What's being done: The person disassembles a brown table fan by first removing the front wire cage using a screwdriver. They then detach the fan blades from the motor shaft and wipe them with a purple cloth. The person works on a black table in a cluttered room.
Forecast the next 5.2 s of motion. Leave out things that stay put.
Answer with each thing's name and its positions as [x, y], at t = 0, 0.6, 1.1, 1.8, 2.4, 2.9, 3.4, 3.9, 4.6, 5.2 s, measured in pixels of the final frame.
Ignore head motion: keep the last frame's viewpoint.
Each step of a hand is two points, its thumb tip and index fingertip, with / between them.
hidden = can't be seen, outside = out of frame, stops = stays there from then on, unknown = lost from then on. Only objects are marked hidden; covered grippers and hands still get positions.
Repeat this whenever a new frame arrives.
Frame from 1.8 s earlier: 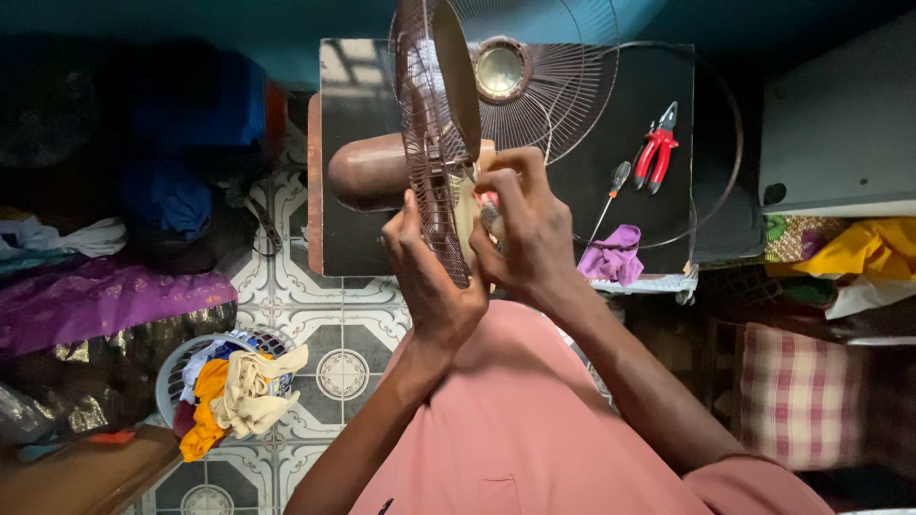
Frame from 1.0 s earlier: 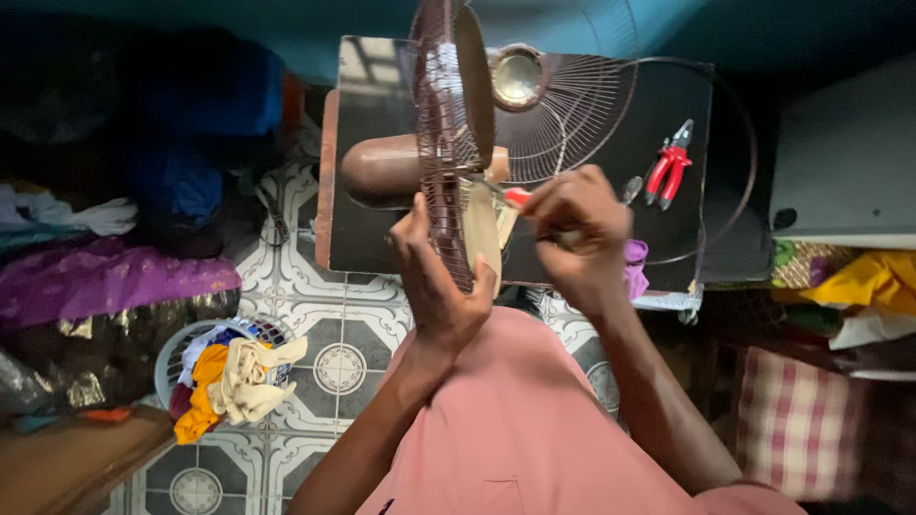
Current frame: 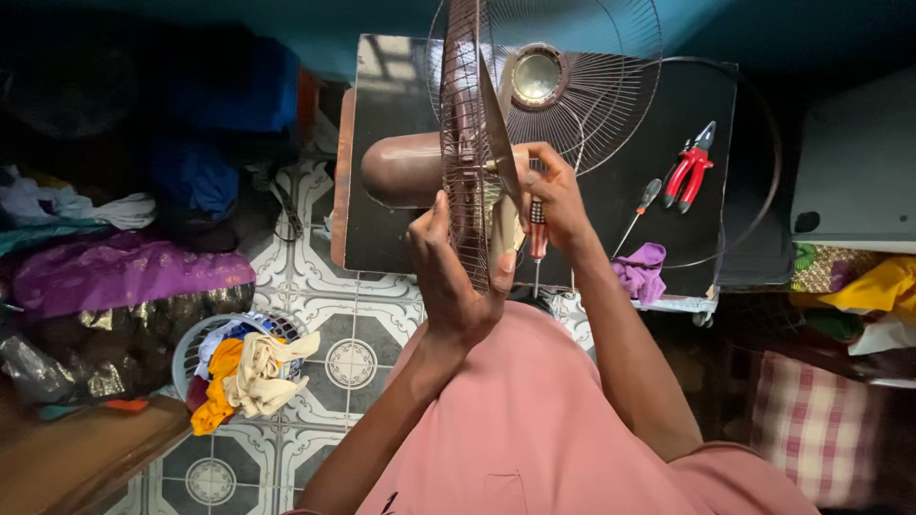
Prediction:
brown table fan body with rear cage: [461, 169] [459, 162] [483, 158] [502, 156] [506, 166] [495, 176] [495, 176] [476, 176] stops
beige three-blade fan propeller: [505, 166] [593, 174] [659, 199] [686, 202] [714, 195] [692, 189] [682, 192] [671, 192] [673, 179] [671, 179]
screwdriver with red and white striped handle: [538, 240] [603, 254] [644, 282] [674, 275] [693, 261] [673, 264] [707, 279] [755, 285] [740, 263] [740, 288]
left hand: [510, 257]/[439, 197] [509, 252]/[439, 194] [518, 239]/[461, 186] [516, 219]/[488, 170] [505, 247]/[469, 211] [566, 268]/[534, 256] [524, 170]/[528, 164] [507, 160]/[517, 167] [508, 161]/[514, 163] [506, 162]/[513, 160]
right hand: [519, 172]/[511, 157] [606, 170]/[596, 188] [687, 182]/[670, 191] [726, 206]/[707, 205] [738, 201]/[717, 195] [724, 194]/[702, 185] [754, 217]/[732, 206] [785, 211]/[756, 227] [768, 201]/[766, 208] [784, 244]/[780, 246]

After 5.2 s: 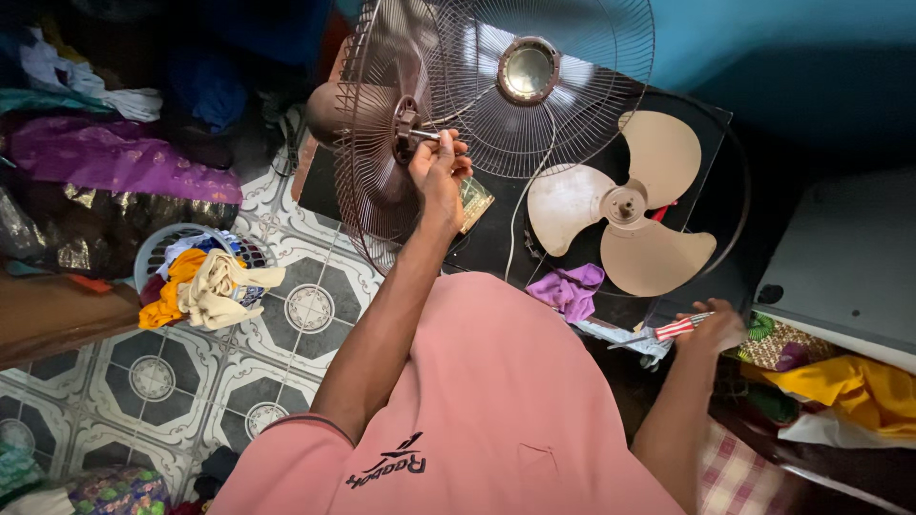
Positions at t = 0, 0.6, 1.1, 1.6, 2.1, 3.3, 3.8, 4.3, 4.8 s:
brown table fan body with rear cage: [402, 134] [402, 132] [403, 133] [402, 133] [403, 133] [423, 123] [401, 128] stops
screwdriver with red and white striped handle: [664, 332] [601, 361] [587, 355] [587, 351] [586, 351] [586, 339] [595, 319] [628, 317] [657, 312]
small purple cloth: [567, 289] [567, 289] [567, 289] [567, 289] [567, 289] [570, 286] [608, 226] [605, 229] [596, 223]
left hand: [445, 134]/[455, 135] [476, 170]/[474, 167] [433, 140]/[461, 141] [436, 128]/[462, 147] [427, 130]/[452, 126] [328, 157]/[314, 128] [387, 156]/[343, 95] [389, 162]/[342, 108] [598, 223]/[599, 211]
right hand: [716, 300]/[713, 302] [620, 323]/[616, 324] [594, 318]/[592, 319] [594, 318]/[590, 319] [596, 318]/[592, 319] [593, 279]/[589, 289] [592, 246]/[593, 252] [654, 254]/[652, 261] [610, 235]/[632, 223]

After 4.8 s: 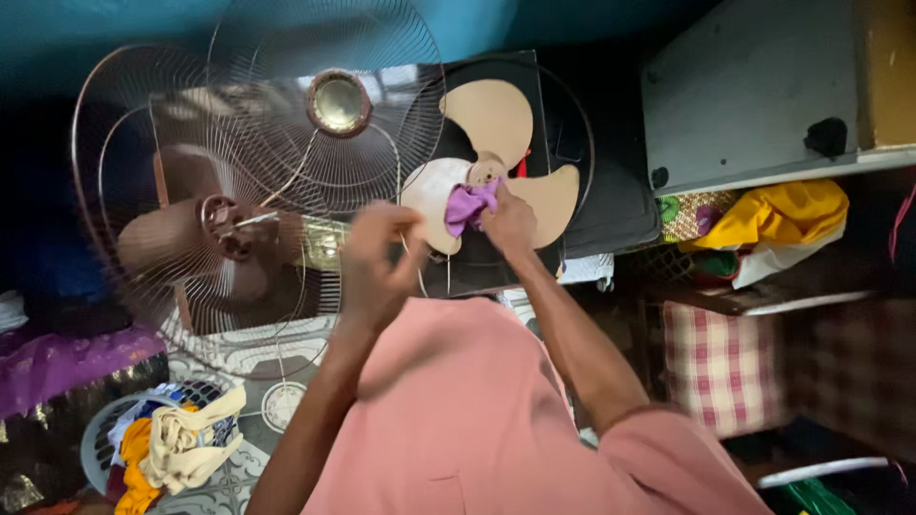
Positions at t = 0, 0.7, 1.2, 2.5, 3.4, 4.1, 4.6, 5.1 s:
beige three-blade fan propeller: [488, 176] [492, 176] [503, 184] [464, 238] [555, 186] [580, 203] [406, 185] [388, 176]
screwdriver with red and white striped handle: [554, 258] [582, 233] [636, 220] hidden [488, 236] [484, 208] hidden hidden
small purple cloth: [469, 206] [602, 171] [650, 159] hidden hidden [608, 325] [507, 301] [420, 225]
left hand: [416, 236]/[410, 225] [507, 176]/[504, 158] [509, 192]/[503, 185] [437, 262]/[437, 238] [496, 214]/[489, 201] [474, 172]/[471, 175] [403, 201]/[465, 194] [377, 204]/[421, 200]
right hand: [484, 210]/[496, 191] [624, 179]/[620, 187] [675, 169]/[659, 173] [550, 252]/[517, 251] [628, 242]/[593, 224] [629, 265]/[612, 245] [477, 248]/[466, 244] [402, 252]/[398, 203]

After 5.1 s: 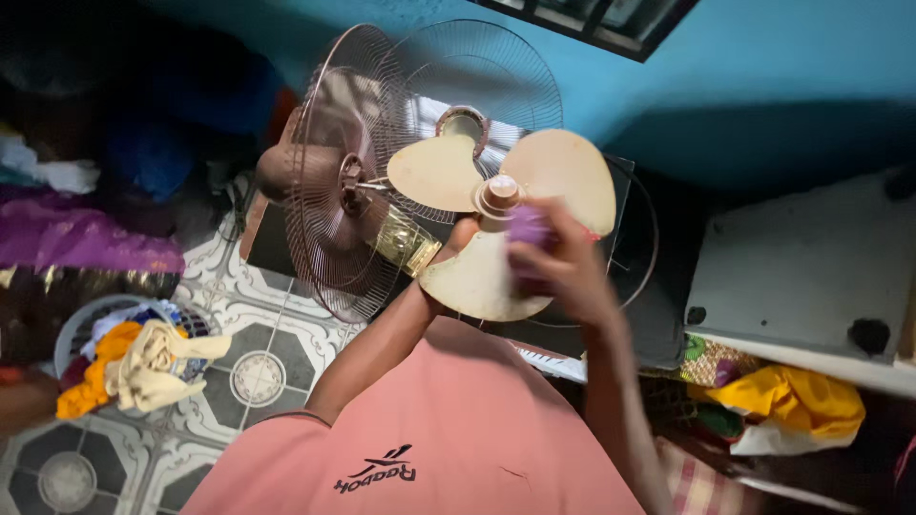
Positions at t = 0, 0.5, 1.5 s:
small purple cloth: [528, 239] [479, 241] [436, 263]
left hand: [491, 212]/[528, 223] [479, 191]/[514, 208] [507, 192]/[535, 208]
right hand: [515, 250]/[525, 213] [461, 251]/[468, 233] [437, 275]/[432, 252]

